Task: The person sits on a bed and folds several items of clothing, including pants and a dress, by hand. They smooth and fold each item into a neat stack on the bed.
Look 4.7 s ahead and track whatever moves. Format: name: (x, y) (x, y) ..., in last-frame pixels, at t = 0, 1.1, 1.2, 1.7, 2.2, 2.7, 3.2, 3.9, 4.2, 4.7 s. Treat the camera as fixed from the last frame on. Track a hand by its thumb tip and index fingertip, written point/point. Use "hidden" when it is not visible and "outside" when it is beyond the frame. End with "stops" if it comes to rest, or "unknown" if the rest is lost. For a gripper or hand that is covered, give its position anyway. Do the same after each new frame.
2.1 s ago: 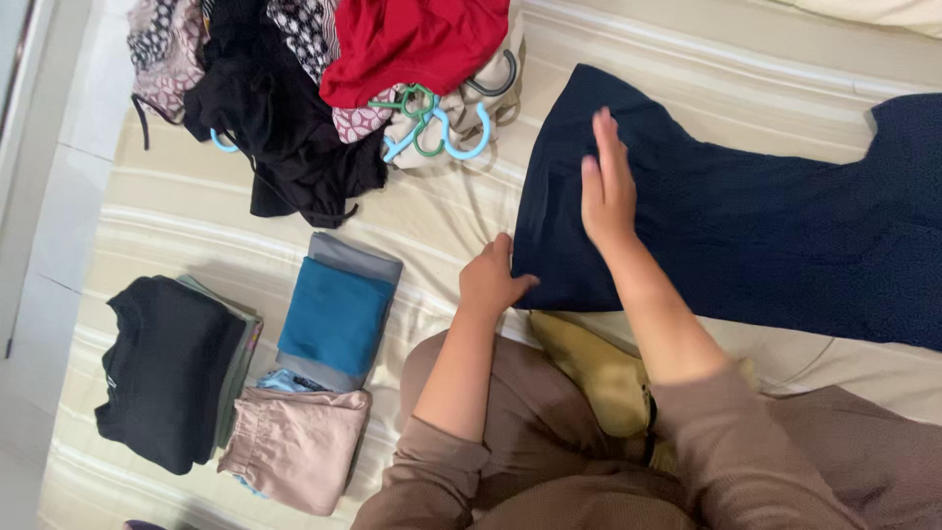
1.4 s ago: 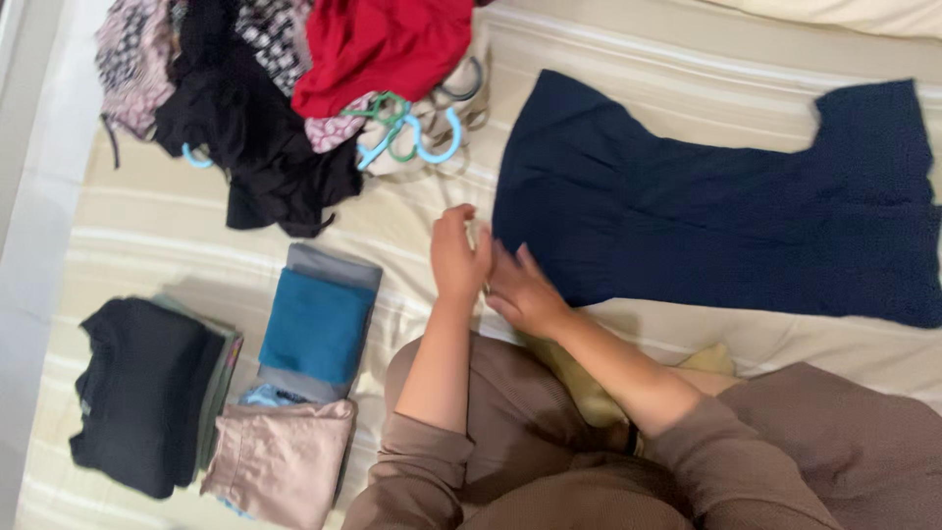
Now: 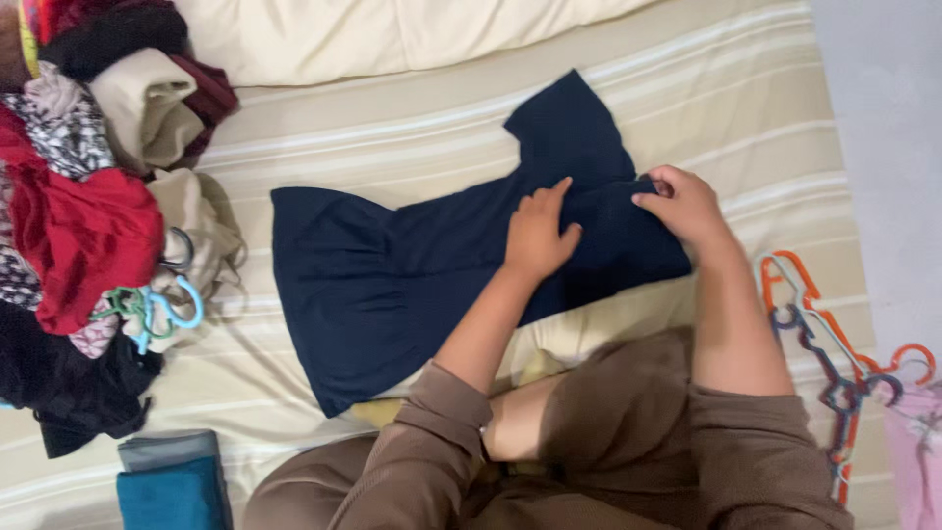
navy blue dress with embroidered flowers: (465, 256) (485, 262) (485, 258) (485, 261) (485, 260) (487, 258) (482, 254) stops
left hand: (574, 228)/(567, 185) (594, 263)/(608, 252) (591, 262)/(607, 251) (601, 282)/(615, 273) (592, 293)/(601, 292) (593, 290)/(602, 286) (575, 223)/(560, 203) (556, 222)/(564, 216) (555, 213)/(563, 207) (616, 272)/(604, 212)
right hand: (637, 201)/(650, 180) (671, 268)/(686, 242) (672, 260)/(686, 239) (683, 261)/(681, 254) (684, 269)/(675, 267) (678, 275)/(680, 257) (653, 263)/(658, 251) (595, 303)/(596, 288) (597, 302)/(602, 296) (593, 270)/(617, 215)

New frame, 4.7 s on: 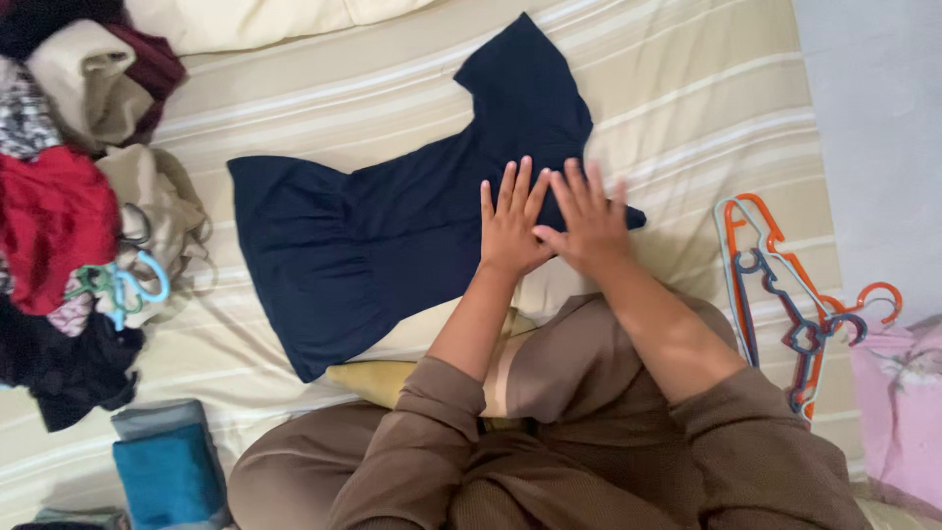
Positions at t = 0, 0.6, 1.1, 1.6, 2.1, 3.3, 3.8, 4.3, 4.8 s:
navy blue dress with embroidered flowers: (424, 224) (411, 231) (408, 237) (393, 262) (394, 260) (425, 244) (421, 249) (431, 248) (426, 254)
left hand: (563, 234)/(546, 172) (286, 195)/(245, 161) (216, 183)/(210, 169) (225, 352)/(220, 339) (251, 343)/(243, 332) (384, 211)/(384, 214) (387, 203)/(378, 199) (580, 256)/(591, 218) (498, 214)/(505, 200)
right hand: (540, 233)/(560, 175) (511, 120)/(498, 74) (494, 91)/(481, 59) (558, 211)/(542, 201) (533, 224)/(545, 204) (566, 124)/(564, 133) (564, 131)/(568, 134) (578, 140)/(571, 133) (576, 147)/(558, 139)

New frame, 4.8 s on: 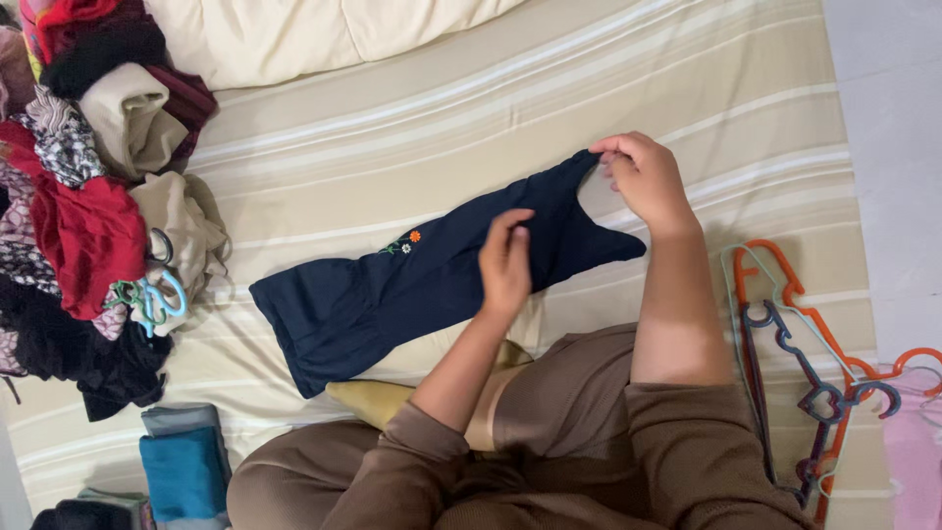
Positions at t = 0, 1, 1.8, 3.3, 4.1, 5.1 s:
navy blue dress with embroidered flowers: (449, 265) (443, 267) (448, 267) (426, 273) (404, 279) (418, 277)
left hand: (523, 228)/(531, 214) (498, 213)/(477, 191) (557, 242)/(548, 194) (276, 285)/(264, 275) (290, 317)/(287, 313) (274, 276)/(270, 276)
right hand: (614, 156)/(595, 147) (582, 134)/(582, 140) (571, 149)/(593, 154) (436, 259)/(431, 255) (442, 248)/(433, 249) (447, 266)/(440, 261)

